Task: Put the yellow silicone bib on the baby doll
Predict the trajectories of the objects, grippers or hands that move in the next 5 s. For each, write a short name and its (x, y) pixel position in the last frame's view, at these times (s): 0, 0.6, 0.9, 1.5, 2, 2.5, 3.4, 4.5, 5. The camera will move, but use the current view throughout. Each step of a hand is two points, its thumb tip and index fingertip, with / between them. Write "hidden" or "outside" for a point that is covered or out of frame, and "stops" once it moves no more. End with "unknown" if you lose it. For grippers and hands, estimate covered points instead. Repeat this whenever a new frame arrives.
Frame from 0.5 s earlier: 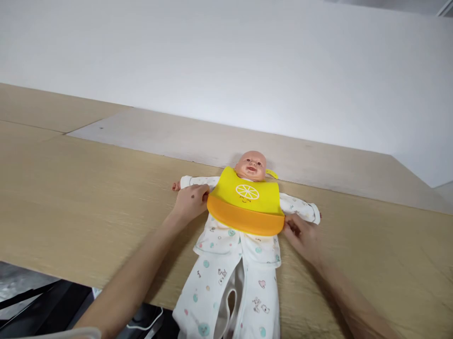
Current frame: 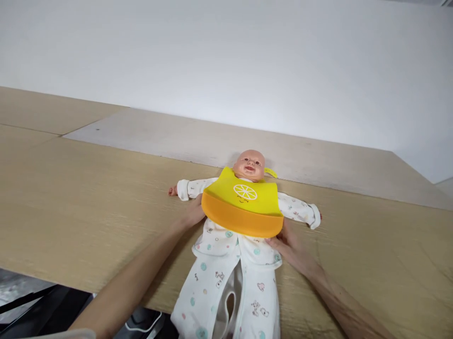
left hand: (213, 201)/(216, 199) (221, 206)/(224, 201) (220, 209)/(225, 205) (219, 207)/(223, 202) (217, 206)/(221, 202) (213, 203)/(214, 200) (201, 199)/(206, 182) (226, 174)/(222, 175) (228, 176)/(228, 172)
right hand: (266, 239)/(267, 213) (266, 234)/(267, 215) (268, 233)/(267, 214) (267, 234)/(266, 215) (266, 235)/(265, 216) (270, 229)/(280, 206) (294, 221)/(288, 207) (263, 178)/(268, 183) (264, 177)/(266, 178)

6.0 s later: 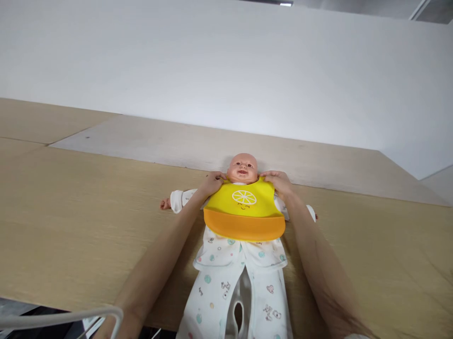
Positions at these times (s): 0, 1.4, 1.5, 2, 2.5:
left hand: (221, 182)/(227, 182) (222, 176)/(222, 173) (222, 177)/(222, 173) (225, 179)/(224, 179) (225, 177)/(218, 171)
right hand: (264, 180)/(260, 177) (263, 174)/(259, 174) (261, 173)/(259, 174) (262, 177)/(265, 174) (268, 170)/(266, 167)

